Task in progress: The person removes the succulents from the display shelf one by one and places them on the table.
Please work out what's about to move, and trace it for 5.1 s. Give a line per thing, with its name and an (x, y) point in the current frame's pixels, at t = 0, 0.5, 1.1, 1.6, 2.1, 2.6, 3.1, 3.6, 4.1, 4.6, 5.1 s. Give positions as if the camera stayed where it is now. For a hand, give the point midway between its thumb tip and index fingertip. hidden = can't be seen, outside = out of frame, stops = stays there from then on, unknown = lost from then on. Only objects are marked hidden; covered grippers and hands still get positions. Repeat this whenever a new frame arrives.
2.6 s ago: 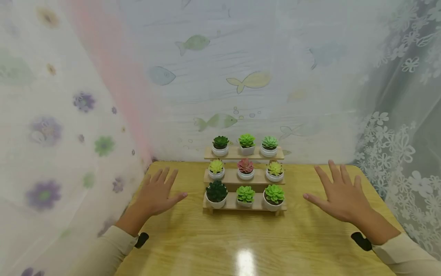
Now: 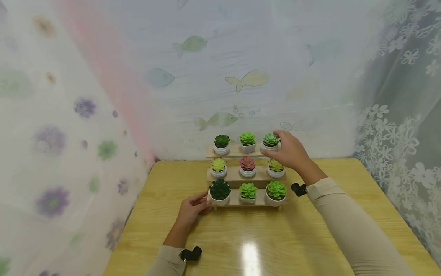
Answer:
pale mint succulent in round white pot: (271, 143) (271, 143) (271, 143) (271, 143) (271, 143) (270, 150) (261, 166) (241, 198) (222, 222) (215, 225) (214, 227)
right hand: (266, 142) (266, 139) (267, 140) (267, 141) (268, 141) (267, 148) (258, 166) (237, 197) (218, 219) (212, 224) (212, 226)

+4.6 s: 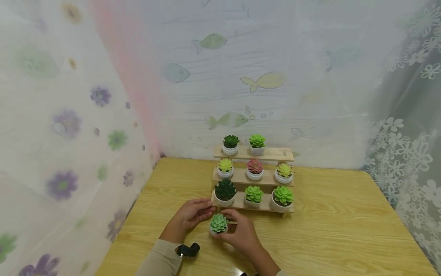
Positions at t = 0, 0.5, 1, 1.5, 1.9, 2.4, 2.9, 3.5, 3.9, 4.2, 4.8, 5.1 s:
right hand: (215, 223) (214, 226) (214, 225) (213, 222) (213, 223) (215, 223) (219, 216) (225, 197) (234, 181) (241, 172) (249, 158) (254, 153)

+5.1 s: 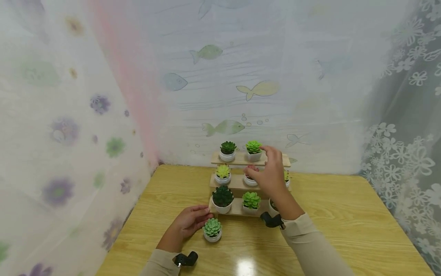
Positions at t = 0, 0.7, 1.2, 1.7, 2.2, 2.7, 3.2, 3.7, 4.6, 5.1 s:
right hand: (250, 157) (255, 150) (255, 148) (253, 149) (252, 154) (252, 152) (252, 153) (253, 153) (251, 157) (253, 157)

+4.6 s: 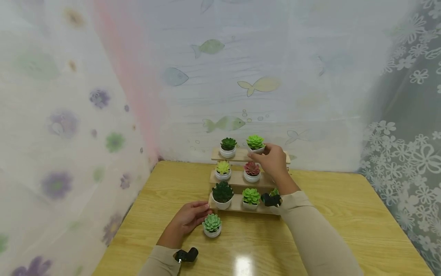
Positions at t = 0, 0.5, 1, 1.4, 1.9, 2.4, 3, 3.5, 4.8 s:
bright green succulent in square white pot: (256, 145) (256, 150) (251, 164) (251, 178) (250, 190) (249, 203) (244, 220) (242, 228) (234, 234)
right hand: (251, 154) (254, 154) (249, 168) (247, 183) (248, 195) (249, 208) (245, 223) (243, 233) (236, 238)

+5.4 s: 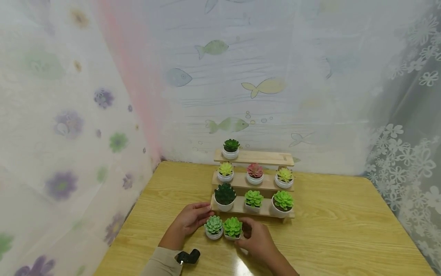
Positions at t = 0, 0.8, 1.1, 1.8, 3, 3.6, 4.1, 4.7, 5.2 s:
right hand: (233, 232) (238, 220) (235, 203) (233, 176) (234, 146) (232, 144) (229, 147) stops

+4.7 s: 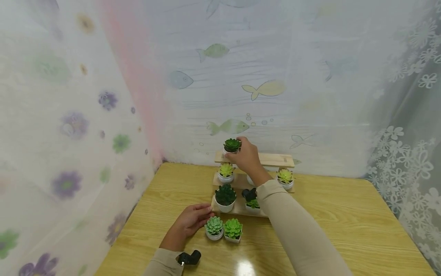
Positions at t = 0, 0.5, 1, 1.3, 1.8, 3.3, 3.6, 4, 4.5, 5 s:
small dark green succulent in round white pot: (232, 148) (233, 150) (238, 154) (239, 157) (242, 173) (252, 216) (254, 223) (256, 229) (255, 231) (254, 233)
right hand: (229, 146) (230, 149) (235, 152) (235, 156) (239, 172) (249, 213) (250, 220) (252, 227) (252, 228) (250, 231)

